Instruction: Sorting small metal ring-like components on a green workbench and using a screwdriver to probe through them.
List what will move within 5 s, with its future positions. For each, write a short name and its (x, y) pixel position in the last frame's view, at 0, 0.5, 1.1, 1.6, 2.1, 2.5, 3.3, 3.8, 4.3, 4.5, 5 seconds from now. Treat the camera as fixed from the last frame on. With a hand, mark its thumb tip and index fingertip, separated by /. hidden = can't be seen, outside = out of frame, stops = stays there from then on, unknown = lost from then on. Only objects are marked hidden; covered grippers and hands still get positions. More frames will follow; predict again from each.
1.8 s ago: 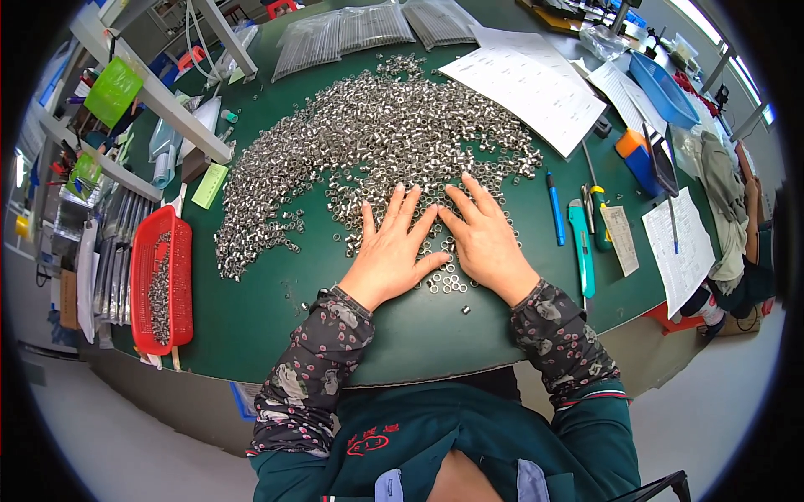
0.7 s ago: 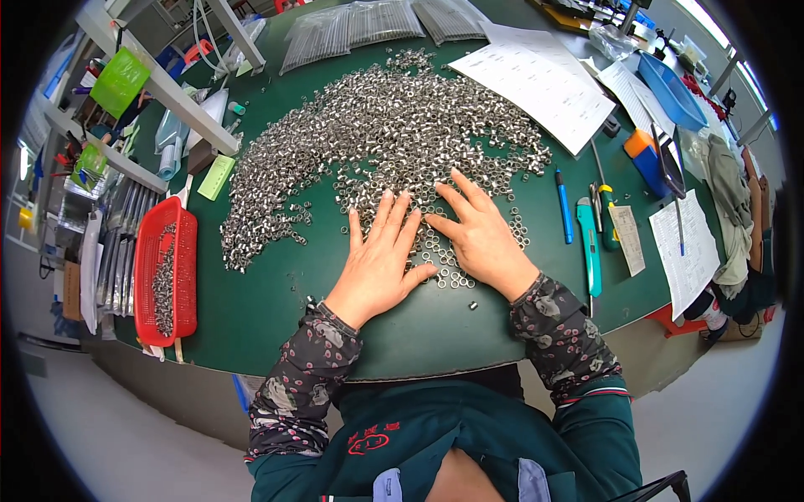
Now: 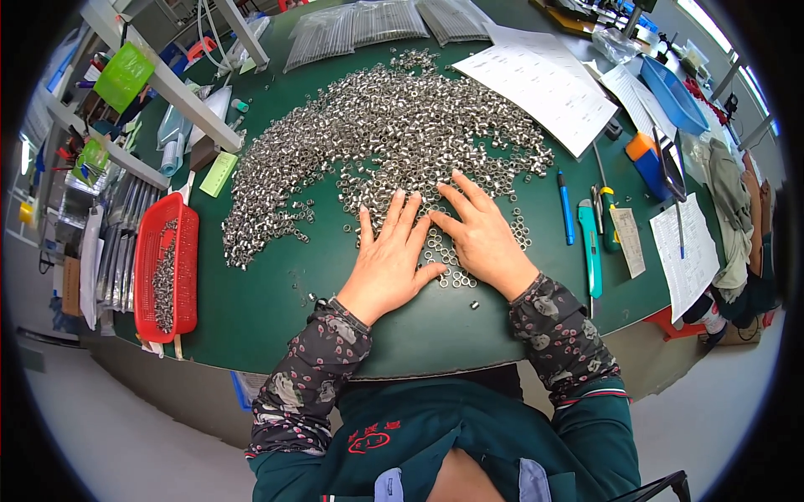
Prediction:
left hand: (440, 269)/(428, 215) (442, 280)/(424, 227) (429, 284)/(413, 233) (435, 301)/(414, 246) (425, 307)/(402, 251) unknown
right hand: (459, 232)/(438, 213) (474, 237)/(454, 223) (464, 236)/(448, 226) (461, 237)/(445, 225) (452, 248)/(426, 235) (455, 249)/(427, 237) (444, 297)/(433, 274) (453, 286)/(434, 264) (442, 284)/(424, 262) (450, 284)/(433, 259) (436, 310)/(432, 258)

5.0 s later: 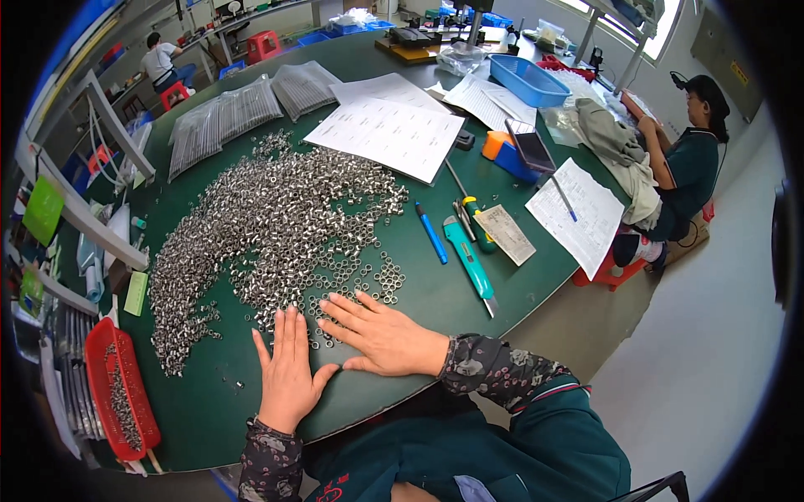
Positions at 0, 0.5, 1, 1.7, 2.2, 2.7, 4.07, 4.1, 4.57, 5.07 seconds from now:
right hand: (347, 365)/(324, 322) (348, 361)/(329, 314) (361, 350)/(339, 307) (368, 337)/(347, 302) unknown

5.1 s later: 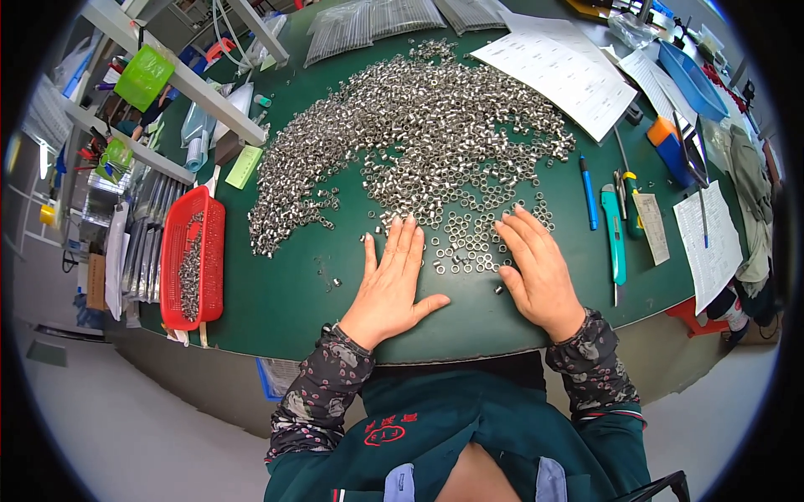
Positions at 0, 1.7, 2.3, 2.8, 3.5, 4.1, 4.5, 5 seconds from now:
green and yellow handled screwdriver: (628, 177) (628, 177) (628, 177) (628, 177) (628, 177) (629, 169) (651, 144) (660, 178)
thin red-handled needle file: hidden hidden hidden hidden hidden hidden (134, 57) (74, 138)
small metal ring: hidden (408, 265) (429, 252) hidden hidden hidden hidden hidden
left hand: (443, 300)/(417, 229) (409, 272)/(406, 266) (414, 241)/(426, 251) (425, 253)/(437, 264) (280, 208)/(295, 206) (139, 72)/(135, 70) (119, 63)/(120, 64) (62, 151)/(64, 142)

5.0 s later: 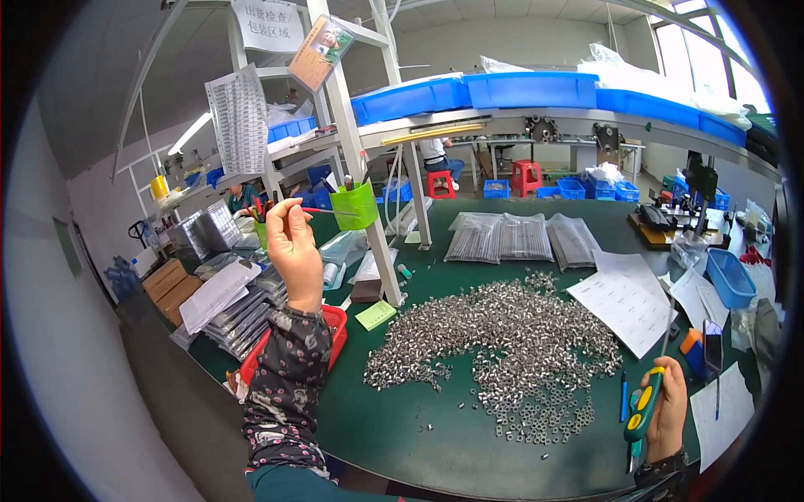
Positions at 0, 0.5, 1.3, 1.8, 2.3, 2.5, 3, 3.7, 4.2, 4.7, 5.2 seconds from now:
green and yellow handled screwdriver: (657, 371) (602, 408) (562, 399) (588, 365) (584, 360) (580, 359) (588, 357) (595, 361) (591, 369) (588, 378) (594, 372)
thin red-handled needle file: (313, 210) (482, 352) (531, 421) (552, 391) (552, 397) (551, 398) (556, 394) (562, 390) (557, 396) stops
small metal ring: hidden hidden hidden (524, 424) (523, 437) (521, 436) (509, 420) (503, 409) stops
left hand: (298, 207)/(301, 202) (478, 331)/(481, 329) (554, 376)/(558, 375) (520, 426)/(520, 426) (520, 439)/(521, 446) (518, 438)/(515, 445) (505, 415)/(513, 421) (498, 403)/(505, 403) (500, 406)/(507, 404) (502, 408)/(503, 404) (501, 412)/(503, 399)
right hand: (670, 367)/(662, 361) (592, 415)/(583, 403) (535, 402)/(536, 404) (572, 364)/(564, 362) (573, 361)/(569, 357) (568, 366)/(563, 363) (562, 383)/(562, 384) (567, 382)/(568, 383) (558, 392)/(559, 390) (551, 398)/(556, 396) (561, 391)/(562, 390)

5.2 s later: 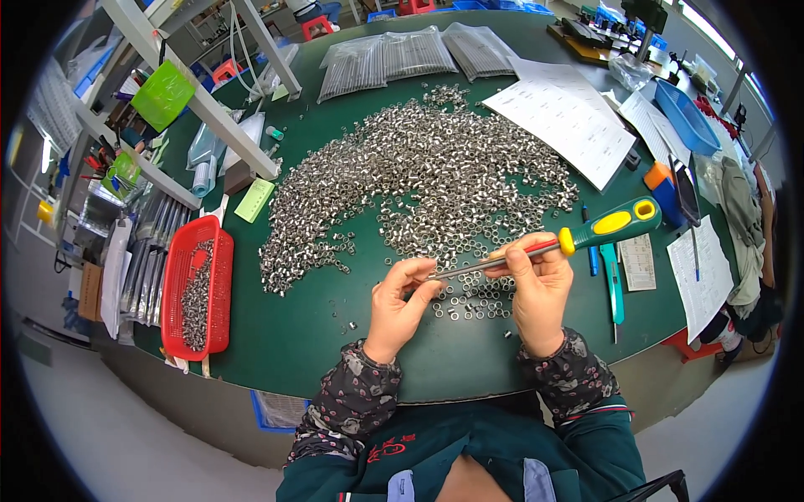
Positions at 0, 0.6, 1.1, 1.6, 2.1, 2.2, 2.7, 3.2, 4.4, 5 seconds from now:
green and yellow handled screwdriver: (565, 241) (561, 240) (560, 241) (561, 240) (570, 233) (588, 230) (583, 230) (572, 233) (565, 233) (572, 226)
thin red-handled needle file: (506, 259) (502, 257) (503, 258) (503, 260) (514, 249) (532, 238) (523, 241) (509, 247) (504, 249) (511, 245)
right hand: (509, 252)/(510, 248) (510, 247)/(509, 248) (509, 248)/(509, 249) (510, 248)/(509, 249) (528, 235)/(524, 238) (542, 228)/(537, 231) (532, 229)/(528, 231) (520, 234)/(516, 239) (512, 239)/(510, 239) (520, 234)/(518, 233)

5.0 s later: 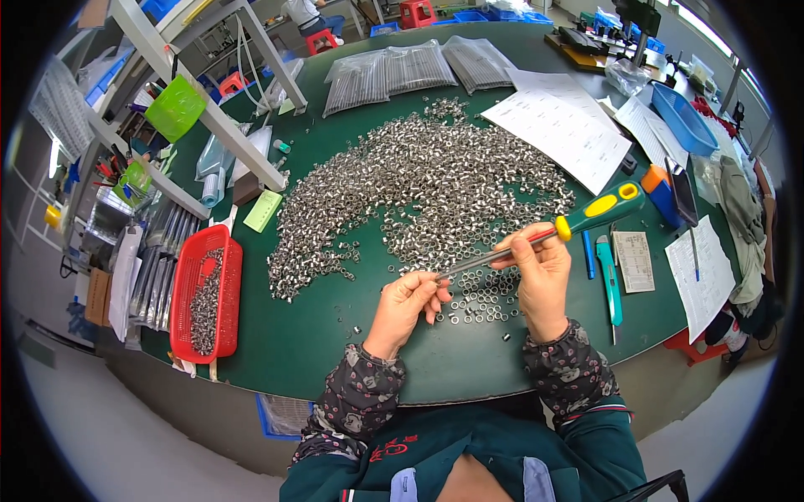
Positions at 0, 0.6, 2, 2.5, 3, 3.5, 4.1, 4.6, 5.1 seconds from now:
green and yellow handled screwdriver: (562, 228) (565, 225) (643, 210) (625, 224) stops
thin red-handled needle file: (507, 250) (512, 248) hidden hidden (509, 247) (494, 256) (462, 277) stops
small metal ring: (438, 277) (435, 282) hidden hidden (434, 262) (430, 273) (419, 269) stops
left hand: (432, 282)/(443, 281) (424, 277)/(443, 291) (421, 275)/(429, 276) (442, 277)/(449, 270) (423, 267)/(431, 258) (416, 272)/(427, 269) (407, 268)/(414, 267) (406, 266)/(412, 262) (410, 265)/(415, 274)
right hand: (516, 239)/(514, 238) (519, 236)/(517, 237) (629, 223)/(633, 225) (664, 201)/(669, 206) (527, 229)/(524, 225) (506, 247)/(504, 243) (475, 283)/(468, 275) stops

